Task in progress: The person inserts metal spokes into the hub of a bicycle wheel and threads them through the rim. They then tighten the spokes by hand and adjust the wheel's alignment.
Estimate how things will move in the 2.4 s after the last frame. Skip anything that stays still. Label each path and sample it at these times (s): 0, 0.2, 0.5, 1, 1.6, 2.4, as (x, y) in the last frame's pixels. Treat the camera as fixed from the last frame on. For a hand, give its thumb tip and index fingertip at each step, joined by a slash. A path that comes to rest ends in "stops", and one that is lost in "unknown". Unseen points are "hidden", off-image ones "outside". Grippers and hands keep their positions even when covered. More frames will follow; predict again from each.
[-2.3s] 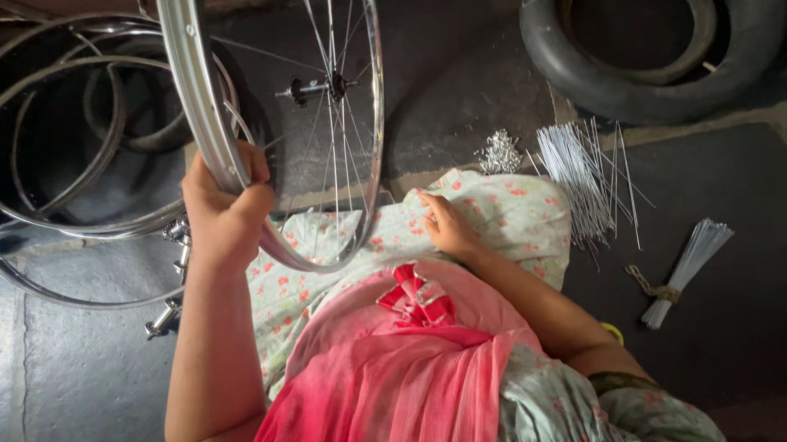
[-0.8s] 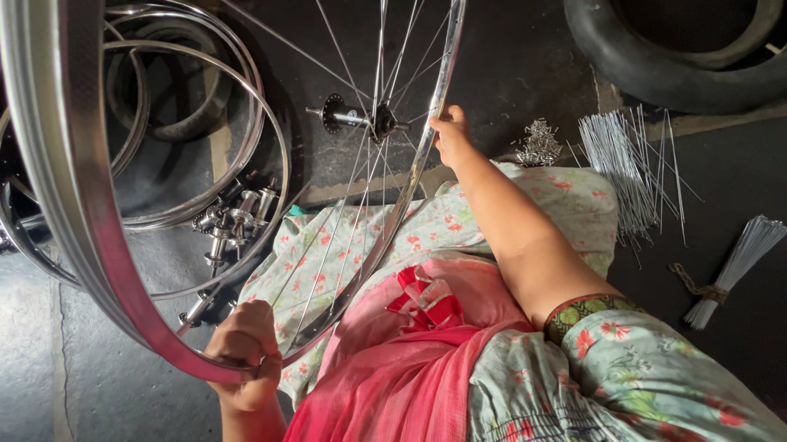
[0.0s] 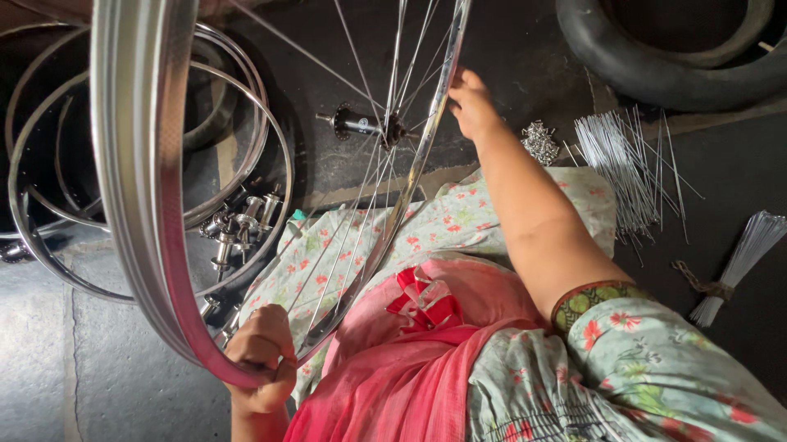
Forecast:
right hand: (446, 86)/(445, 66) (443, 67)/(444, 48) (449, 68)/(449, 50) (454, 67)/(461, 52) (474, 33)/(476, 3) (467, 1)/outside

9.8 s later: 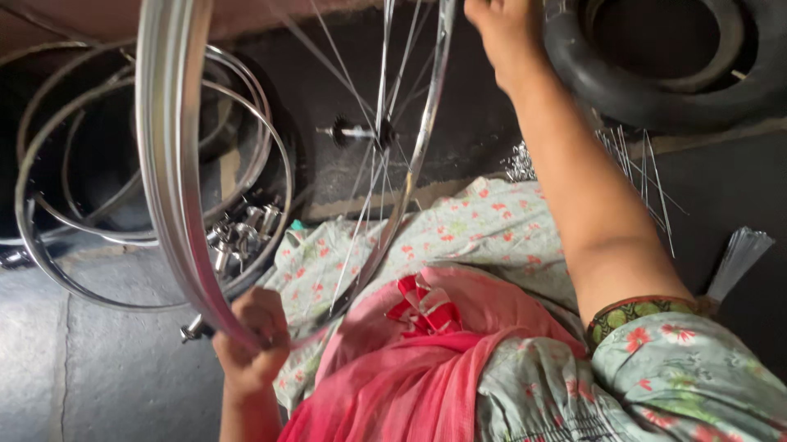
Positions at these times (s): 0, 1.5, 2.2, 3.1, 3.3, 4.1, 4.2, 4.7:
silver spoked bicycle wheel: (307, 138) (354, 140) (403, 129) (378, 121) (379, 118) (412, 123) (424, 131) (425, 99)
left hand: (285, 340)/(265, 334) (324, 74)/(320, 75) (333, 169)/(329, 169) (348, 136)/(342, 128) (356, 108)/(348, 97) outside (415, 16)/(402, 6) (488, 82)/(457, 66)
right hand: (467, 42)/(472, 6) (396, 222)/(393, 202) (422, 215)/(428, 201) (414, 212)/(417, 198) (413, 213)/(416, 199) (468, 210)/(458, 192) (472, 200)/(464, 181) (477, 79)/(468, 55)

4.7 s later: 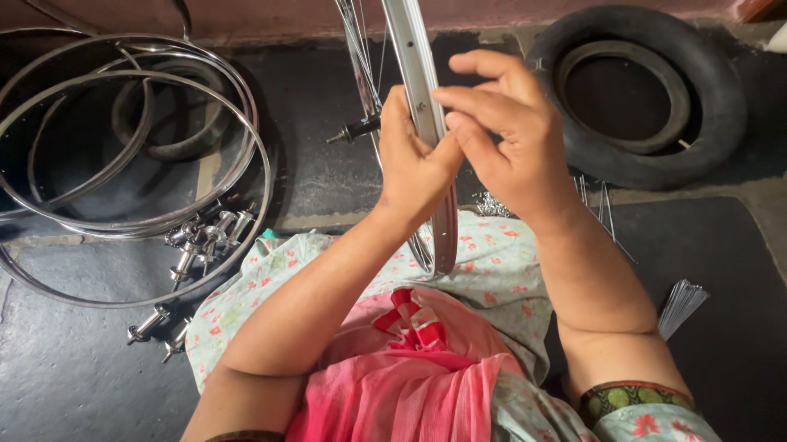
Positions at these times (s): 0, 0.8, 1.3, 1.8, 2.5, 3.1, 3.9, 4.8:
silver spoked bicycle wheel: (406, 129) (408, 126) (408, 130) (397, 134) (395, 131) (398, 136) (393, 136) (390, 135)
left hand: (463, 122)/(438, 104) (428, 117)/(433, 115) (419, 121)/(421, 124) (412, 124)/(415, 126) (412, 118)/(417, 111) (411, 113)/(418, 106) (403, 116)/(410, 109) (399, 123)/(409, 92)
right hand: (453, 118)/(445, 95) (447, 120)/(433, 94) (448, 114)/(440, 105) (432, 126)/(426, 109) (418, 113)/(423, 106) (423, 110)/(420, 106) (409, 108)/(411, 101) (413, 132)/(407, 114)

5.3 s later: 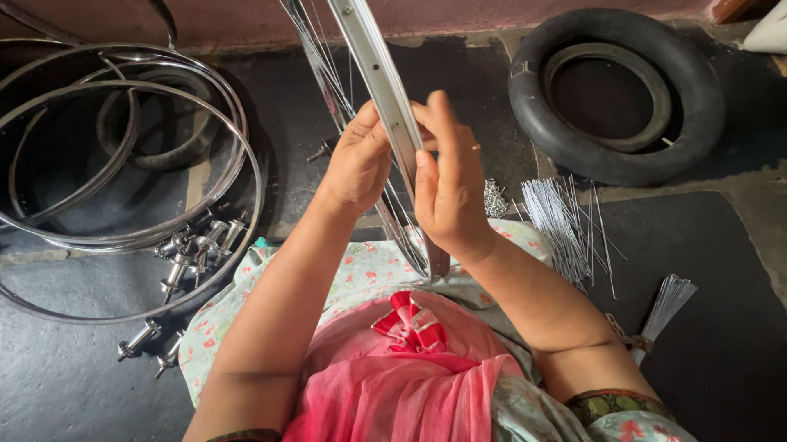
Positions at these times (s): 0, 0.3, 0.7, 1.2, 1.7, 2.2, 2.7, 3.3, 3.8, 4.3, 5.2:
left hand: (389, 122)/(405, 107) (387, 130)/(405, 106) (386, 122)/(404, 111) (378, 124)/(394, 118) (393, 137)/(403, 128) (395, 138)/(406, 127) (399, 134)/(408, 126) (398, 114)/(422, 98) (410, 129)/(412, 128) (406, 120)/(430, 103) (398, 126)/(425, 106)
right hand: (424, 151)/(440, 97) (422, 154)/(453, 102) (431, 155)/(455, 103) (398, 131)/(387, 114) (400, 144)/(389, 131) (403, 150)/(395, 138) (400, 152)/(397, 143) (403, 148)/(394, 140) (400, 149)/(387, 135) (401, 143)/(386, 140) (403, 139)/(388, 121)

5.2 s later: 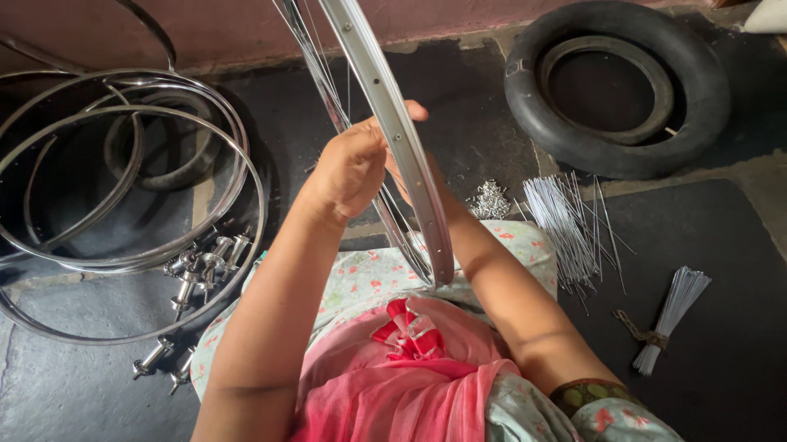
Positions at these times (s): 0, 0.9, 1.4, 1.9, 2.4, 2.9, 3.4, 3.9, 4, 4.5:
silver spoked bicycle wheel: (379, 141) (366, 130) (310, 138) (307, 138) (311, 141) (308, 139) (318, 143) (344, 144) (339, 144) (335, 130)
thin metal spoke: hidden hidden hidden hidden (343, 84) (341, 79) (315, 106) (341, 117) (339, 108) (337, 66)
left hand: (392, 135)/(419, 113) (341, 120)/(361, 90) (262, 213)/(256, 147) (251, 229)/(241, 162) (253, 239)/(247, 172) (250, 237)/(241, 168) (281, 240)/(265, 173) (306, 247)/(296, 189) (304, 247)/(292, 190) (286, 240)/(274, 193)
right hand: (400, 146)/(386, 128) (367, 271)/(375, 218) (357, 273)/(347, 247) (374, 164)/(373, 151) (342, 118)/(352, 122) (342, 123)/(345, 118) (330, 137)/(296, 109) (337, 117)/(355, 131) (341, 114)/(361, 119) (345, 82)/(334, 81)

